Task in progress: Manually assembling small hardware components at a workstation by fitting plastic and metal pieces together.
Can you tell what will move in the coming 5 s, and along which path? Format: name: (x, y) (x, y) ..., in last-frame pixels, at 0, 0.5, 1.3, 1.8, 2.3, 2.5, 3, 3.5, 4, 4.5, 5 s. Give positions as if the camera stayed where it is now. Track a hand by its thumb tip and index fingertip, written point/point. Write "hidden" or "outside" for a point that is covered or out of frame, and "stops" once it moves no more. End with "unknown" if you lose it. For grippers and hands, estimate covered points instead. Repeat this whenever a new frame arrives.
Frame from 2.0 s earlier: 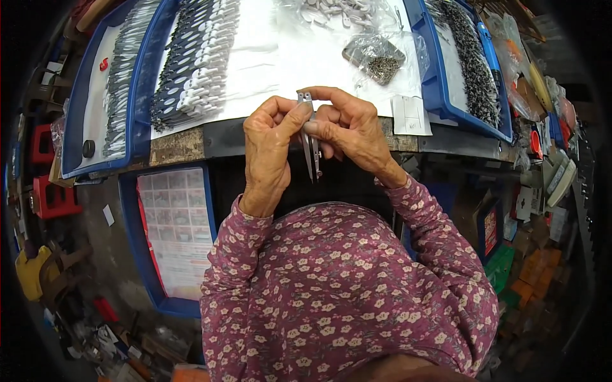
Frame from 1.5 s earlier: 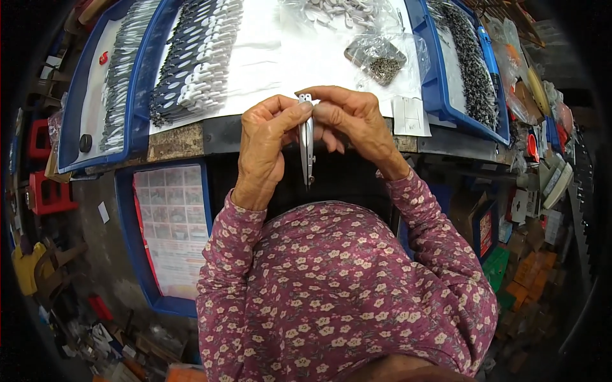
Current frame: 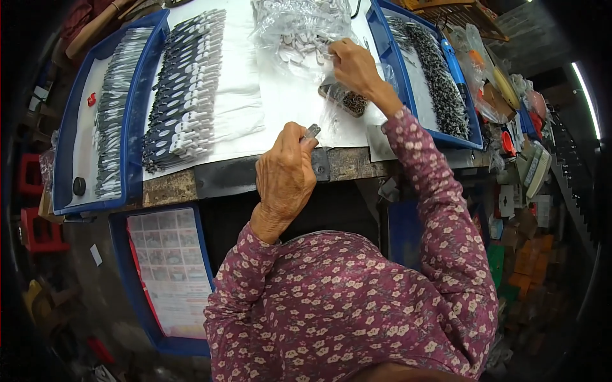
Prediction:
pair of metal compass legs: (311, 133) (304, 131) (294, 126) (294, 130) (291, 182) (294, 211) (303, 247) hidden hidden hidden hidden
white plastic compass head: hidden hidden (306, 94) (317, 115) (305, 174) (306, 205) (312, 244) (314, 250) stops
left hand: (310, 139)/(302, 139) (304, 140)/(296, 138) (294, 136)/(286, 132) (294, 140)/(287, 137) (296, 185)/(288, 182) (299, 214)/(291, 209) (306, 252)/(300, 244) (308, 257)/(306, 249) (311, 257)/(307, 248) (313, 261)/(309, 251) (307, 258)/(306, 250)
right hand: (330, 61)/(330, 58) (326, 51)/(331, 51) (321, 83)/(315, 83) (328, 107)/(320, 107) (320, 171)/(310, 166) (316, 208)/(309, 205) (319, 247)/(315, 238) (319, 255)/(316, 247) (319, 254)/(316, 246) (319, 258)/(317, 251) (318, 253)/(316, 245)

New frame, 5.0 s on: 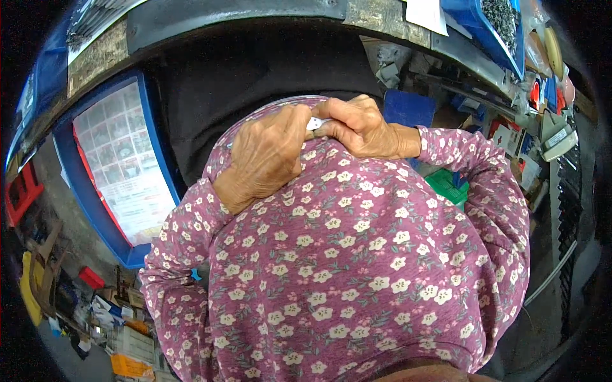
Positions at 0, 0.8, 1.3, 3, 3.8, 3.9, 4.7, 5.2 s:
pair of metal compass legs: hidden hidden hidden (291, 22) outside outside hidden hidden
white plastic compass head: (314, 123) (315, 117) (315, 116) (323, 11) outside outside outside outside
left hand: (299, 135)/(301, 123) (302, 125)/(298, 121) (300, 123)/(297, 121) (314, 19)/(312, 13) outside outside outside outside
right hand: (317, 131)/(315, 118) (319, 125)/(316, 112) (319, 126)/(314, 112) outside outside outside outside outside

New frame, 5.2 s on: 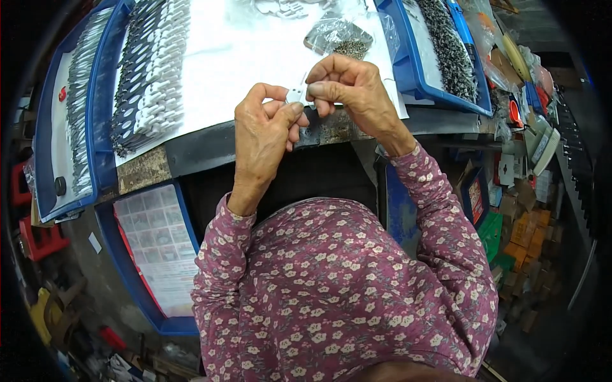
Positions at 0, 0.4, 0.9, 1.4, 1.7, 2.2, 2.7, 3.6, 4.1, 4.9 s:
pair of metal compass legs: hidden hidden hidden (299, 115) (295, 128) (293, 130) (299, 120) hidden hidden hidden
white plastic compass head: (295, 95) (297, 96) (302, 96) (306, 100) (308, 101) (307, 107) (308, 108) (302, 107) (300, 103) (297, 107)
left hand: (299, 101)/(293, 97) (301, 103)/(294, 102) (304, 105)/(297, 102) (306, 110)/(302, 108) (308, 107)/(304, 109) (305, 105)/(302, 116) (304, 111)/(297, 122) (301, 113)/(296, 113) (301, 108)/(296, 110) (296, 112)/(289, 109)
right hand: (314, 87)/(311, 81) (310, 91)/(311, 85) (312, 87)/(313, 80) (317, 95)/(306, 88) (318, 92)/(305, 94) (316, 94)/(306, 100) (355, 55)/(352, 53) (346, 51)/(348, 54) (344, 57)/(344, 58) (313, 101)/(313, 98)

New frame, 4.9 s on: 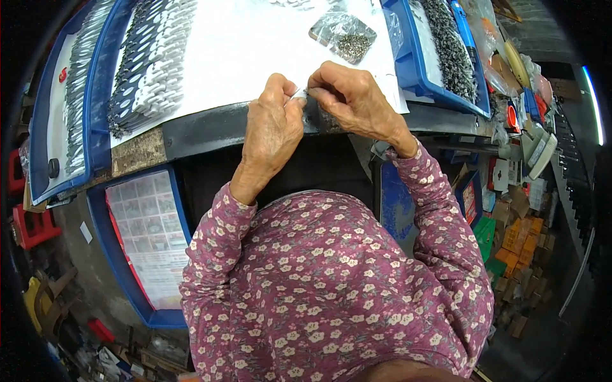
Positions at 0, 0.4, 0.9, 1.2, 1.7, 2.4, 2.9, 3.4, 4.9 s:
pair of metal compass legs: hidden hidden hidden hidden (297, 112) hidden hidden outside outside
white plastic compass head: (299, 95) (302, 96) (302, 95) (307, 93) (309, 93) (293, 87) (281, 80) outside outside
left hand: (298, 100)/(291, 97) (300, 100)/(294, 95) (303, 98)/(299, 99) (305, 91)/(301, 99) (306, 85)/(301, 97) (284, 91)/(286, 84) (272, 82)/(278, 61) (244, 90)/(245, 60) (250, 95)/(254, 72)
right hand: (316, 89)/(316, 87) (315, 91)/(318, 90) (325, 74)/(315, 81) (313, 80)/(302, 83) (316, 77)/(307, 82) (305, 88)/(291, 74) (296, 81)/(289, 72) outside outside

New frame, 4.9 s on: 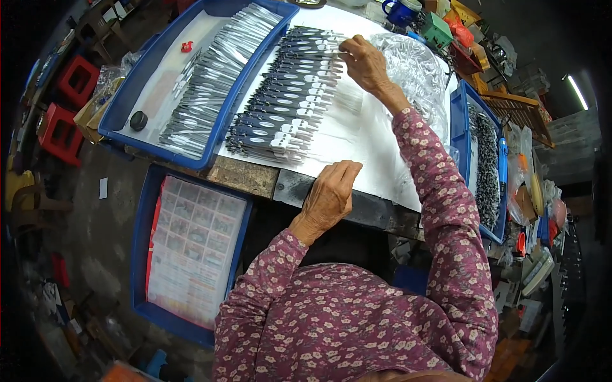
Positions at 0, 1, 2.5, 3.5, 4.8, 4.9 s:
pointed metal compass leg: hidden hidden hidden (258, 93) (365, 199) (367, 200)
metal compass leg with lead clamp: hidden hidden hidden (475, 120) (387, 201) (384, 204)
left hand: (347, 180)/(358, 165) (187, 104)/(189, 95) (153, 111)/(156, 107) (222, 109)/(223, 96) (373, 190)/(375, 186) (377, 189)/(378, 185)
right hand: (342, 54)/(343, 50) (404, 143)/(404, 139) (454, 131)/(454, 129) (466, 124)/(467, 132) (380, 207)/(384, 194) (378, 209)/(384, 194)

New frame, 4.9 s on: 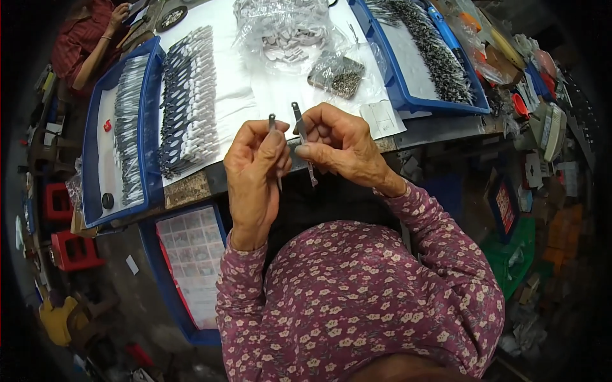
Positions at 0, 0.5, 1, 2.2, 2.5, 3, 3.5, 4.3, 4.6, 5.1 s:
pointed metal compass leg: (275, 148) (308, 152) (311, 157) (324, 153) (336, 127) (342, 117) (342, 110) (358, 92) hidden hidden
metal compass leg with lead clamp: (305, 142) (316, 150) (317, 154) (327, 154) (340, 127) (346, 117) (346, 111) (362, 92) hidden hidden
left hand: (275, 129)/(282, 126) (306, 128)/(306, 126) (309, 129)/(307, 130) (328, 125)/(328, 131) (341, 127)/(339, 130) (348, 118)/(343, 122) (349, 111)/(345, 116) (351, 97)/(345, 94) (373, 112)/(371, 108) (369, 110)/(367, 107)
right hand: (300, 151)/(300, 131) (312, 150)/(308, 118) (311, 149)/(306, 121) (334, 114)/(321, 112) (350, 90)/(332, 89) (357, 84)/(338, 82) (360, 80)/(342, 76) (364, 93)/(360, 84) (387, 102)/(385, 97) (386, 101)/(388, 93)

